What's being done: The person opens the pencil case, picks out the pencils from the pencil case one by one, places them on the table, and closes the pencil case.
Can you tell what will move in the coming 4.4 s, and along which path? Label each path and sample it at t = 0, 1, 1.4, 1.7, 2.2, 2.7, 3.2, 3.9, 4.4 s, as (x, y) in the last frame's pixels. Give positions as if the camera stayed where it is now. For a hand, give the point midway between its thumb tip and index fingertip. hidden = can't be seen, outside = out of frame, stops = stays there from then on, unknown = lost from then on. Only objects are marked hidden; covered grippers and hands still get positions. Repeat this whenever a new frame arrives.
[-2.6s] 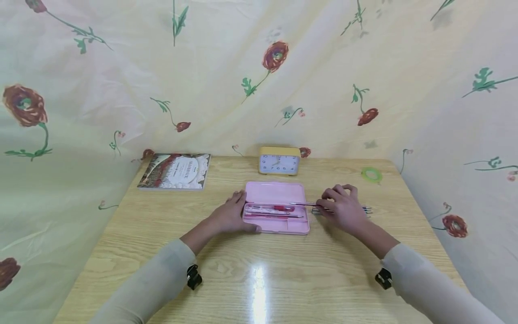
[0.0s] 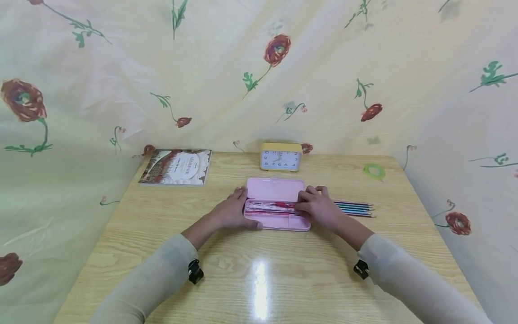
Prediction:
red and black striped pencil: hidden (277, 208) (272, 208) (272, 206) (283, 201) (310, 200) (329, 205) (344, 214) (344, 214)
right hand: (305, 213) (294, 209) (282, 209) (283, 208) (297, 205) (322, 202) (343, 208) (357, 218) (358, 218)

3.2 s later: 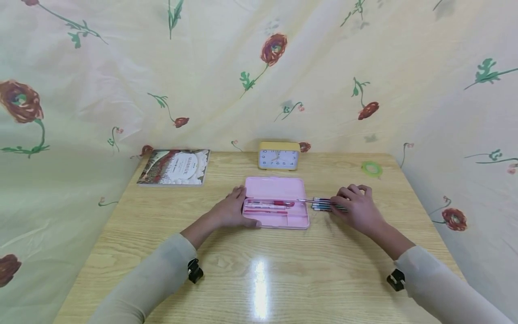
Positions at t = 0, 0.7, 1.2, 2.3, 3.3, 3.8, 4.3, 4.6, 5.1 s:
red and black striped pencil: (326, 202) (342, 212) (342, 212) (342, 213) (349, 216) stops
right hand: (341, 206) (355, 215) (355, 216) (351, 215) (302, 220) (297, 200) (296, 185) (296, 184) (298, 181)

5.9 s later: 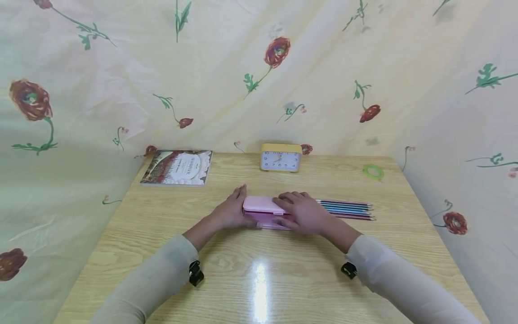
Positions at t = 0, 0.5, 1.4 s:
left hand: (261, 204) (273, 202) (272, 203)
right hand: (282, 210) (273, 214) (272, 215)

